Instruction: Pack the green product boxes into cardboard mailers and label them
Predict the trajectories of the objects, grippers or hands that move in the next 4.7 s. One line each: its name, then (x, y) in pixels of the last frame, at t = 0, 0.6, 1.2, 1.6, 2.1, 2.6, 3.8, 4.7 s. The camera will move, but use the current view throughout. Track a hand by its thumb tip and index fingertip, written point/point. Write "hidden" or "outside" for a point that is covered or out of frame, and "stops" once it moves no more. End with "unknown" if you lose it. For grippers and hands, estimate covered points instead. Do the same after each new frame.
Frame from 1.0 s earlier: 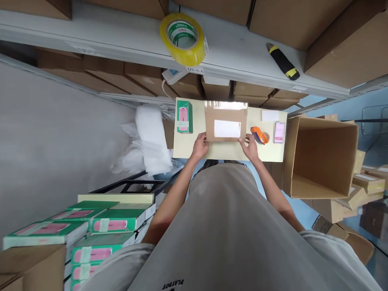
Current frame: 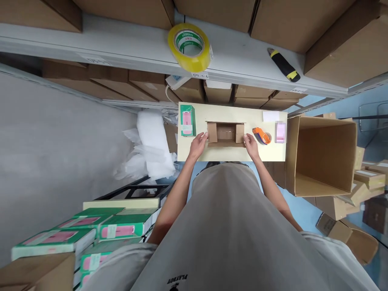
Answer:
small cardboard mailer box: (226, 134) (225, 137) (211, 146) (156, 218) outside outside outside outside
left hand: (208, 133)/(206, 133) (217, 138)/(208, 126) (186, 152)/(185, 148) (135, 248)/(140, 237) outside outside outside outside

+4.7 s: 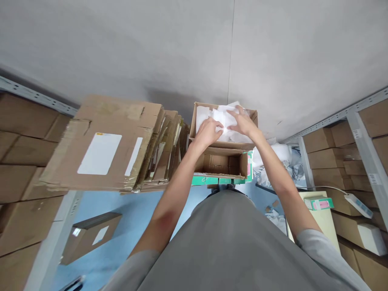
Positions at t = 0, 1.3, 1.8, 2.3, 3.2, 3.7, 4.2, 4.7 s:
small cardboard mailer box: (221, 163) (221, 163) (221, 163) (221, 163) (221, 163) (219, 162) (268, 197) (332, 263)
white foam sheet: hidden (230, 165) (230, 165) (230, 165) (227, 168) (225, 169) (267, 201) (320, 261)
white foam sheet: hidden hidden (215, 108) (217, 160) (219, 160) (220, 161) (266, 189) (324, 251)
left hand: (221, 131)/(223, 128) (216, 130)/(219, 119) (213, 119)/(216, 114) (216, 161)/(220, 158) (209, 163)/(218, 159) (194, 167)/(190, 167) (241, 183)/(239, 182) (303, 231)/(305, 227)
right hand: (232, 126)/(229, 113) (228, 127)/(225, 127) (236, 129)/(233, 130) (234, 132)/(232, 131) (232, 162)/(228, 164) (242, 170)/(248, 171) (288, 221)/(287, 232) (335, 288)/outside

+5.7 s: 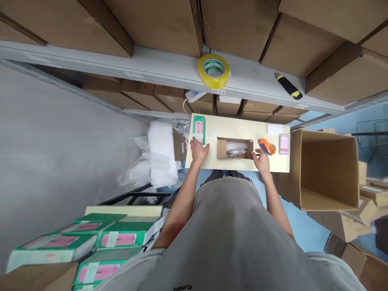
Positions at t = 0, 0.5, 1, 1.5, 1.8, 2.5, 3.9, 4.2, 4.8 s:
small cardboard mailer box: (235, 149) (235, 149) (235, 149) (235, 149) (235, 149) (229, 145) (225, 148) (220, 155) (147, 241)
green and pink product box: (199, 129) (196, 129) (235, 138) (234, 149) (242, 148) (231, 146) (224, 150) (221, 157) (143, 260)
left hand: (208, 145)/(196, 138) (201, 140)/(196, 139) (227, 155)/(222, 141) (219, 155)/(224, 143) (226, 155)/(232, 143) (215, 153)/(222, 140) (204, 149)/(205, 150) (198, 164)/(199, 165) (127, 285)/(133, 283)
right hand: (252, 152)/(254, 152) (233, 153)/(229, 155) (221, 159)/(218, 158) (242, 158)/(246, 141) (247, 156)/(251, 142) (241, 155)/(240, 143) (245, 154)/(245, 156) (242, 152)/(244, 155) (171, 210)/(184, 200)

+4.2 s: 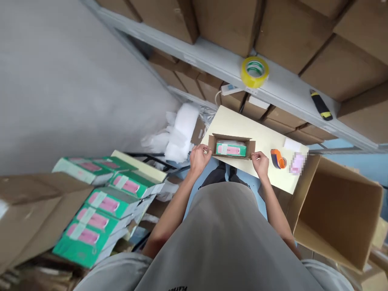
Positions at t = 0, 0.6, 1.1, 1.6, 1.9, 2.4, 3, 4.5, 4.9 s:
small cardboard mailer box: (231, 148) (139, 197) outside outside stops
green and pink product box: (231, 150) (118, 218) outside outside stops
left hand: (209, 149)/(209, 150) (118, 221)/(123, 222) outside outside outside outside outside outside outside
right hand: (252, 153)/(252, 156) (174, 174)/(187, 172) (38, 247)/(75, 230) outside outside outside outside outside outside

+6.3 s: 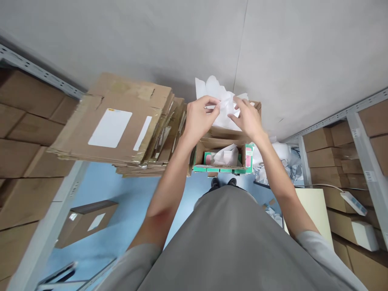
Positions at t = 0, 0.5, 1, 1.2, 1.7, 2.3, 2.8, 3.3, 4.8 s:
small cardboard mailer box: (220, 154) (220, 154) (220, 154) (220, 154) (220, 154) (220, 155) (261, 178) (323, 238) (324, 241)
green and pink product box: (212, 158) (212, 158) (212, 158) (212, 158) (212, 158) (206, 159) (249, 175) (323, 233) hidden
white foam sheet: (226, 156) (226, 156) (226, 156) (226, 156) (226, 156) (222, 156) (259, 178) (321, 237) hidden
left hand: (218, 107)/(220, 107) (206, 104)/(210, 97) (216, 111)/(222, 113) (216, 113)/(223, 114) (220, 117)/(228, 105) (199, 158)/(193, 153) (237, 169)/(235, 169) (308, 214)/(306, 213) (317, 225)/(316, 225)
right hand: (230, 115)/(229, 108) (240, 117)/(236, 116) unknown

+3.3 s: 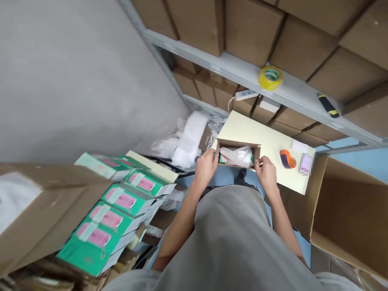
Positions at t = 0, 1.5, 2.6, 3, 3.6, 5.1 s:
small cardboard mailer box: (238, 154) (259, 141) (264, 143) (268, 138) (261, 134) (261, 134)
orange and blue tape dispenser: (287, 159) (287, 159) (285, 157) (290, 147) (278, 131) (272, 141)
left hand: (215, 155)/(216, 155) (248, 138)/(249, 138) (252, 136)/(255, 137) (264, 139)/(266, 140) (269, 127)/(268, 124) (245, 130)/(243, 131)
right hand: (256, 161)/(257, 165) (271, 146)/(269, 146) (283, 160)/(286, 159) (285, 148)/(282, 150) (273, 133)/(267, 134) (271, 141)/(277, 150)

